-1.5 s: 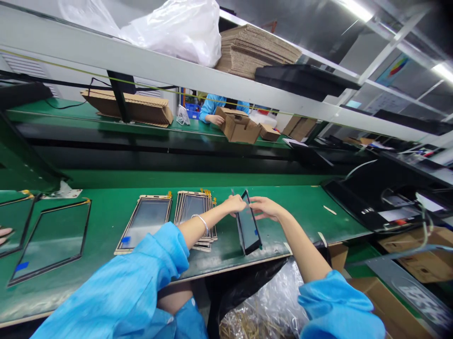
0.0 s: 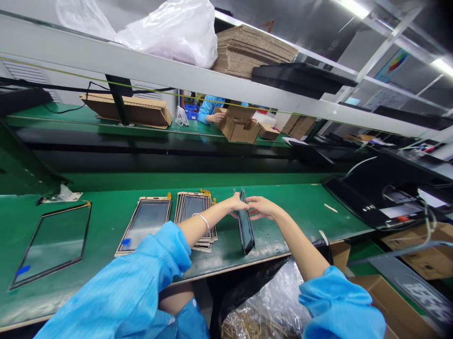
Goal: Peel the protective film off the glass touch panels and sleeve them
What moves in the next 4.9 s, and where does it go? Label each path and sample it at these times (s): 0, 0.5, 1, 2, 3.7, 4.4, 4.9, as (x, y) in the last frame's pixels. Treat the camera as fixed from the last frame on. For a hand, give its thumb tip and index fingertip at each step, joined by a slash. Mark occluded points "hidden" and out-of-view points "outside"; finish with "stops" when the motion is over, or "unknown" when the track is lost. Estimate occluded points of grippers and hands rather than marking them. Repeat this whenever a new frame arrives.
stack of sleeved glass touch panels: (245, 226) (235, 225) (234, 220) (234, 220) (234, 220) (234, 220) (243, 220)
glass touch panel with blue tab: hidden (254, 223) (239, 214) (164, 267) (147, 223) stops
clear plastic sleeve: hidden (253, 223) (236, 204) (242, 207) (308, 314) (295, 306) hidden
left hand: (249, 211)/(243, 197) (236, 211)/(224, 192) (235, 206)/(247, 209) (152, 275)/(167, 251) (143, 218)/(140, 204) (220, 225)/(220, 222) unknown
right hand: (244, 207)/(242, 203) (255, 209)/(253, 211) (241, 206)/(237, 207) (261, 208)/(263, 215) (270, 297)/(267, 304) (229, 247)/(230, 236) (254, 221)/(254, 222)

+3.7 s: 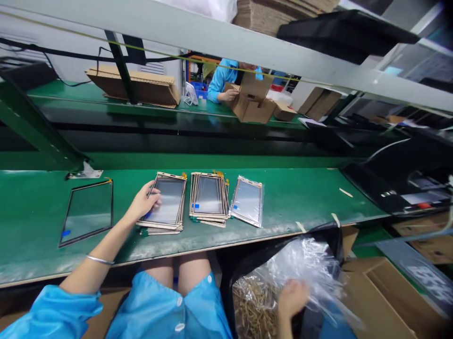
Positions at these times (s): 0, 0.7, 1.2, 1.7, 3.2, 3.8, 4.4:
stack of sleeved glass touch panels: (248, 201) (248, 201) (254, 200) (257, 202) (255, 205) stops
clear plastic sleeve: (315, 282) (305, 275) hidden hidden hidden hidden hidden
glass touch panel with blue tab: hidden (247, 198) (255, 199) (257, 199) (259, 198) (227, 195) (192, 196)
clear plastic sleeve: hidden (247, 198) (255, 199) (257, 199) (259, 197) (226, 193) (192, 194)
left hand: (161, 194)/(157, 182) (233, 203)/(233, 201) unknown
right hand: (278, 267)/(274, 273) (242, 224)/(242, 214) (266, 201)/(266, 202) (264, 196)/(265, 200) (257, 218)/(257, 199) (226, 223)/(219, 214) (199, 228)/(186, 219)

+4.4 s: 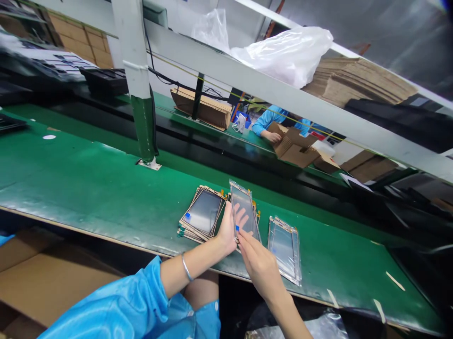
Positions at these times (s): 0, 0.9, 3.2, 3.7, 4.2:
glass touch panel with blue tab: (243, 215) (238, 213) hidden hidden (247, 271)

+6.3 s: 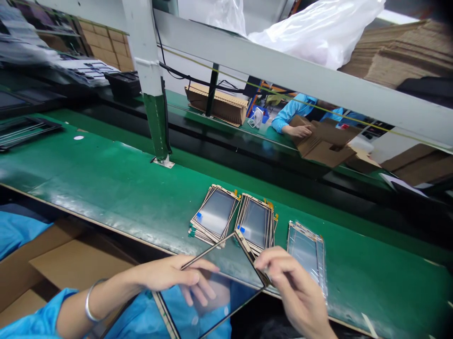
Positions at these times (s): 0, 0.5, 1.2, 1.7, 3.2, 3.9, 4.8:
glass touch panel with blue tab: (210, 290) (204, 279) (209, 276) (224, 239) (217, 228) (193, 201) (107, 182)
left hand: (202, 276)/(218, 271) (203, 268)/(215, 261) (208, 262)/(220, 254) (219, 238)/(227, 223) (207, 232)/(213, 216) (188, 206)/(187, 193) (158, 182)/(160, 170)
right hand: (274, 270)/(269, 279) (284, 233)/(280, 237) (269, 270)/(263, 273) (301, 325)/(300, 325) (271, 273)/(269, 273) (253, 338)/outside (301, 269)/(306, 264)

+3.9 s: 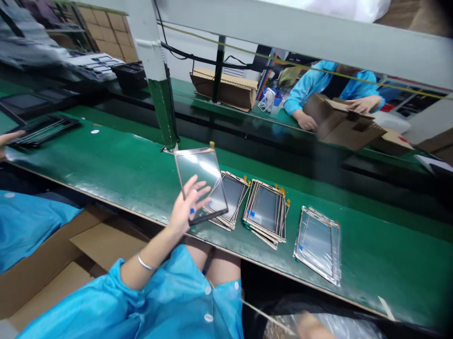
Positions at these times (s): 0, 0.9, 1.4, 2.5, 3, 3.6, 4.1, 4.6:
glass touch panel with blue tab: (201, 186) (121, 170) (121, 170) (121, 170) (121, 170) hidden hidden hidden
glass touch panel with blue tab: (319, 244) (319, 244) (319, 240) (282, 236) (270, 250) (274, 259) (278, 214) (265, 253)
clear plastic sleeve: hidden (319, 236) (317, 239) (302, 237) (286, 233) (278, 268) outside outside
left hand: (196, 189)/(195, 178) (168, 168)/(168, 157) (322, 227)/(317, 224) (282, 238)/(278, 225) (256, 250)/(256, 240) (251, 248)/(249, 223) (266, 220)/(257, 209) (249, 240)/(252, 230)
right hand: (261, 307)/(260, 313) (312, 252)/(317, 247) (331, 255)/(333, 254) (362, 243)/(356, 247) (337, 230)/(320, 229) (321, 276)/(310, 276) outside (352, 295)/(349, 303)

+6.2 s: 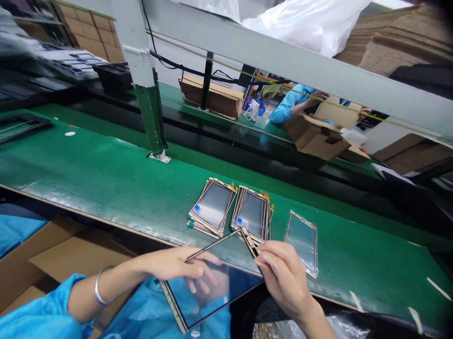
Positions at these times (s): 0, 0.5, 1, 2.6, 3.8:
glass touch panel with blue tab: (211, 279) (209, 260) (214, 279) (220, 279) (230, 229)
thin adhesive liner strip: (249, 245) (334, 239) hidden hidden hidden
left hand: (208, 275)/(222, 265) (206, 253)/(218, 244) (208, 282)/(224, 271) (212, 280)/(230, 270) (225, 230)/(230, 214)
right hand: (260, 257)/(255, 260) (320, 258)/(320, 252) (260, 247)/(257, 254) (264, 244)/(262, 250) (315, 324)/(306, 322)

